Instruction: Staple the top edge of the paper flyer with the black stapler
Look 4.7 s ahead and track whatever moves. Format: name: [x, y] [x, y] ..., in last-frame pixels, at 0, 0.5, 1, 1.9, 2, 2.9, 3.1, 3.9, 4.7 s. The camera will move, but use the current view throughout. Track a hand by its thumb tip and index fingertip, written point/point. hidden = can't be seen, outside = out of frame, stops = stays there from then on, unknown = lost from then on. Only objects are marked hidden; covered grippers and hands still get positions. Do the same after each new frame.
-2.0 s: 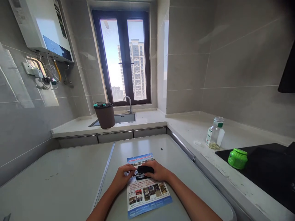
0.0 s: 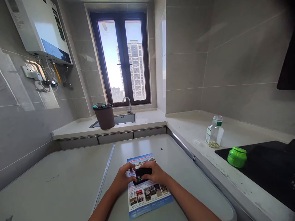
black stapler: [143, 173] [151, 157] [156, 154] [154, 160] [154, 160] [152, 159] [152, 159] [154, 159] [156, 153]
blue and white paper flyer: [147, 185] [142, 187] [139, 191] [137, 184] [137, 185] [139, 187] [139, 187] [139, 187] [143, 189]
left hand: [136, 176]/[134, 172] [129, 172]/[132, 166] [125, 169]/[130, 167] [122, 164]/[124, 160] [122, 165]/[125, 160] [124, 166]/[127, 161] [124, 166]/[127, 161] [123, 167]/[127, 162] [127, 169]/[129, 166]
right hand: [141, 179]/[139, 169] [150, 158]/[149, 153] [156, 154]/[156, 151] [154, 161]/[149, 156] [153, 162]/[148, 156] [153, 160]/[147, 156] [153, 160]/[147, 157] [154, 162]/[147, 160] [160, 156]/[156, 151]

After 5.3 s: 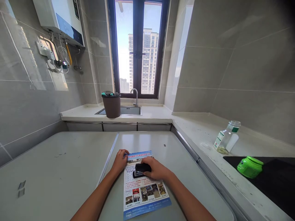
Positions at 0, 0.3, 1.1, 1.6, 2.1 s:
black stapler: [142, 169] [153, 167] [171, 166] stops
blue and white paper flyer: [144, 182] [156, 178] [171, 175] [171, 175] [169, 177]
right hand: [146, 174]/[142, 168] [159, 172]/[153, 166] [178, 148]/[180, 154] [176, 150]/[178, 155] [170, 154]/[169, 154]

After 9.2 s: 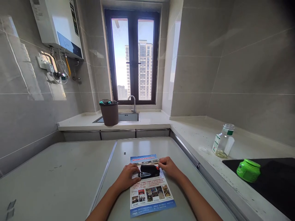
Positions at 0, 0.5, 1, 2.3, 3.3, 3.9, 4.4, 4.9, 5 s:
black stapler: [149, 171] [149, 170] [149, 167] [151, 167] [152, 178] stops
left hand: [140, 179]/[141, 174] [140, 177]/[141, 175] [138, 167]/[136, 159] [130, 160]/[130, 161] [141, 168]/[143, 172] [139, 165]/[141, 172] [130, 158]/[133, 163] [129, 160]/[130, 163] [127, 162]/[128, 162]
right hand: [157, 164]/[160, 171] [150, 169]/[150, 164] [149, 171]/[147, 164] [151, 171]/[152, 167] [145, 179]/[140, 174] [145, 176]/[138, 171] [165, 159]/[162, 155] [163, 159]/[161, 159] [163, 159]/[160, 158]

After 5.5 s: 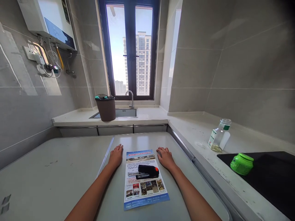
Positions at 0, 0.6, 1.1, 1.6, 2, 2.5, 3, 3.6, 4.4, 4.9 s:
black stapler: [147, 172] [147, 172] [147, 172] [147, 172] [147, 172] [144, 171] [144, 167] [160, 152] [156, 155] [156, 155]
blue and white paper flyer: [144, 179] [144, 179] [144, 179] [144, 179] [144, 179] [144, 179] [144, 179] [143, 178] [137, 180] [139, 179]
small strip of staples: [122, 146] [126, 159] [133, 168] hidden hidden hidden hidden hidden hidden hidden
left hand: [119, 153]/[123, 147] [127, 156]/[128, 157] [133, 168]/[134, 168] [135, 175]/[136, 174] [133, 176]/[134, 170] [126, 175]/[129, 176] [133, 168]/[133, 166] [129, 166]/[129, 158] [124, 158]/[124, 151] [127, 160]/[127, 155]
right hand: [159, 154]/[156, 151] [159, 154]/[156, 151] [159, 154]/[156, 151] [159, 154]/[156, 151] [155, 153]/[153, 152] [142, 177]/[139, 166] [140, 173]/[138, 162] [161, 152]/[158, 146] [157, 156]/[153, 151] [156, 156]/[153, 151]

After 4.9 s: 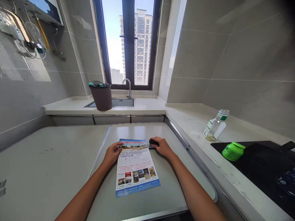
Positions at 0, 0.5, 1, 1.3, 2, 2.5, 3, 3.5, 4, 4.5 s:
black stapler: [153, 144] [153, 144] [151, 144] [151, 144] [153, 145] [156, 141] [138, 153] [149, 156] [156, 156] [159, 155]
blue and white paper flyer: [136, 165] [137, 166] [136, 166] [136, 165] [136, 165] [139, 167] [138, 166] [154, 163] [161, 163] [162, 162]
right hand: [153, 145]/[150, 140] [153, 144]/[148, 139] [153, 144]/[147, 140] [152, 144]/[147, 140] [153, 147]/[147, 145] [160, 144]/[158, 141] [139, 158]/[139, 151] [155, 162]/[148, 156] [162, 161]/[153, 152] [158, 142]/[156, 142]

